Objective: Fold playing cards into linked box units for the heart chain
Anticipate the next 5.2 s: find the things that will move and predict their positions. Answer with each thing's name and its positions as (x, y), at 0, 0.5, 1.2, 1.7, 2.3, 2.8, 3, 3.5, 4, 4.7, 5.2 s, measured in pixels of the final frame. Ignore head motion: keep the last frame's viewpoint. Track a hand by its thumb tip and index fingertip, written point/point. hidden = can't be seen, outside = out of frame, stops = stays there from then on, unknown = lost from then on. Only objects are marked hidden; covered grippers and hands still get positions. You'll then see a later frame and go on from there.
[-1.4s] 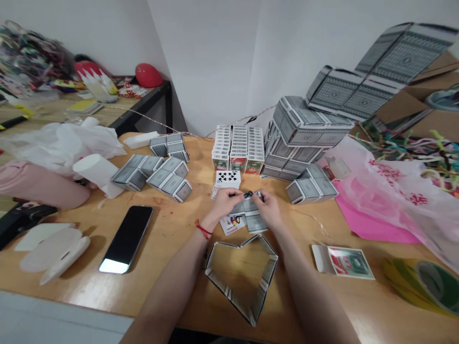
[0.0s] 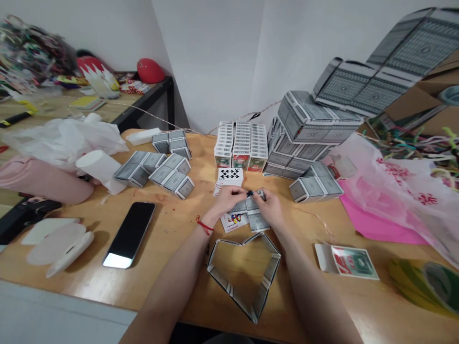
grey-backed folded card unit: (252, 207) (253, 207) (228, 176) (229, 174) (232, 175) (239, 176) (240, 180) (237, 175) (241, 176) (245, 181) (250, 182)
joker playing card: (235, 220) (235, 220) (235, 220) (237, 216) (251, 192) (246, 198) (245, 202) (248, 195) (251, 194) hidden hidden
left hand: (247, 196)/(250, 196) (243, 198)/(251, 192) (212, 173)/(213, 177) (217, 174)/(215, 170) (220, 175)/(223, 175) (227, 178)/(228, 175) (231, 180)/(232, 180) (230, 180)/(228, 176) (231, 184)/(231, 182) (233, 187)/(234, 185) (241, 188)/(240, 186)
right hand: (253, 192)/(258, 201) (263, 188)/(258, 198) (239, 214)/(241, 196) (238, 222)/(241, 208) (254, 195)/(253, 195) (248, 200)/(247, 203) (245, 203)/(247, 207) (251, 195)/(251, 195) (254, 194)/(250, 194) unknown

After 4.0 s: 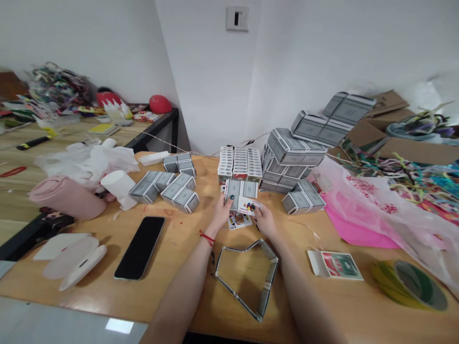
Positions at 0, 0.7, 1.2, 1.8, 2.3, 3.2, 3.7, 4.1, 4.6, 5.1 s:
grey-backed folded card unit: (241, 191) (245, 195) (249, 196) stops
left hand: (233, 198)/(233, 197) (235, 201)/(236, 199) (241, 202)/(241, 200) (239, 206)/(244, 201) (244, 212)/(247, 207) (243, 206)/(245, 213) (244, 205)/(246, 214) (243, 206)/(243, 215) (241, 206)/(241, 213) (247, 217)/(248, 216)

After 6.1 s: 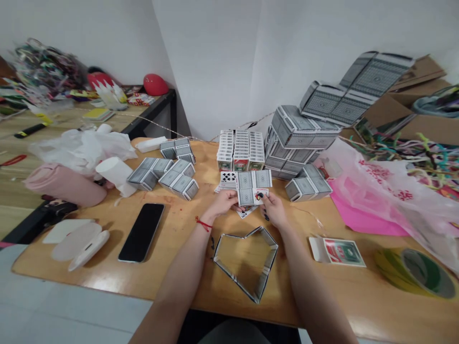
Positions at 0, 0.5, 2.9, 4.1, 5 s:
left hand: (245, 199)/(246, 201) (243, 198)/(243, 202) (243, 198)/(243, 202) (243, 199)/(244, 203) (247, 195)/(250, 193)
right hand: (261, 195)/(261, 199) (262, 194)/(263, 198) (254, 194)/(254, 199) stops

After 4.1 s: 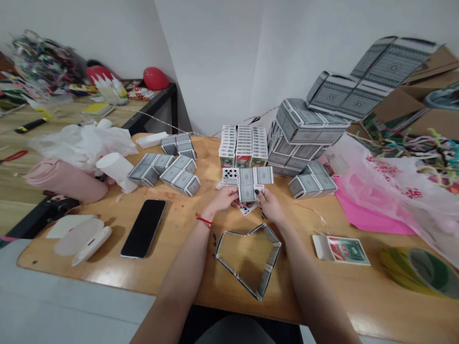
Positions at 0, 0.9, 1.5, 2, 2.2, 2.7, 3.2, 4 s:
grey-backed folded card unit: (252, 182) (251, 179) (245, 177) (242, 175) (240, 175) (243, 177) (245, 178) (245, 181)
left hand: (245, 196)/(246, 200) (250, 192)/(253, 190) (246, 190)/(250, 189) (243, 187)/(246, 184) (248, 189)/(248, 186) (247, 192)/(244, 185) (248, 194)/(253, 192) (250, 193)/(247, 185)
right hand: (256, 191)/(254, 196) (256, 193)/(257, 196) (253, 195)/(253, 186) (247, 200)/(247, 184) (245, 201)/(244, 185) (253, 193)/(251, 195) (251, 197)/(249, 199) (245, 198)/(244, 201)

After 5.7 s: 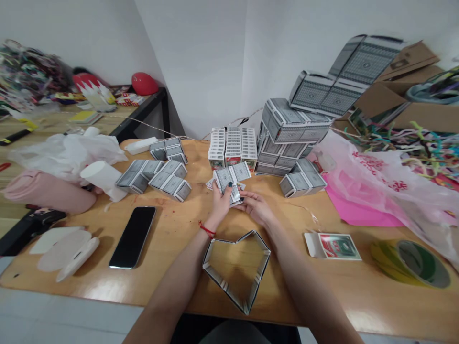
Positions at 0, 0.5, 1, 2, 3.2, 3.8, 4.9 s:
grey-backed folded card unit: (231, 181) (233, 180) (235, 181) (240, 184) (215, 175) (211, 175) (219, 186)
clubs face playing card: hidden hidden hidden hidden (234, 192) (232, 193) (253, 189)
left hand: (232, 186)/(223, 175) (233, 186)/(225, 175) (234, 187)/(229, 177) (239, 192)/(236, 183) (210, 180)/(212, 176) (214, 183)/(214, 179) (221, 187)/(212, 174)
right hand: (242, 199)/(240, 194) (243, 196)/(241, 194) (243, 195)/(242, 194) (245, 193)/(247, 198) (235, 200)/(241, 184) (229, 191)/(237, 170) (256, 191)/(259, 184)

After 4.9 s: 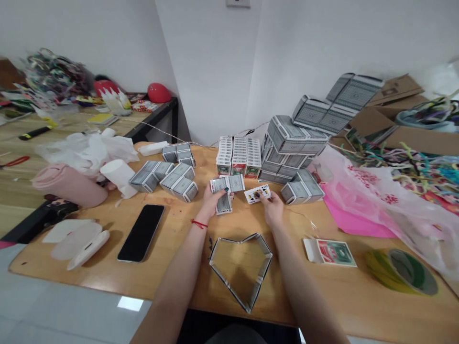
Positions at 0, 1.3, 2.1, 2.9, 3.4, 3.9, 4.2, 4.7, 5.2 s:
grey-backed folded card unit: (226, 189) (228, 194) (227, 196) (231, 197) (233, 197) stops
left hand: (228, 190)/(220, 178) (230, 192)/(221, 177) (229, 194)/(224, 178) (234, 198)/(228, 181) (236, 199)/(231, 183) (235, 198)/(229, 183) (234, 198)/(229, 184) (237, 199)/(231, 184) (239, 199)/(232, 185)
right hand: (260, 196)/(263, 191) (259, 195)/(260, 197) (262, 198)/(263, 199) (262, 199)/(263, 200) (261, 198)/(262, 199) (260, 198)/(262, 198) (260, 199)/(262, 199) (259, 198)/(261, 198) (256, 197)/(257, 199)

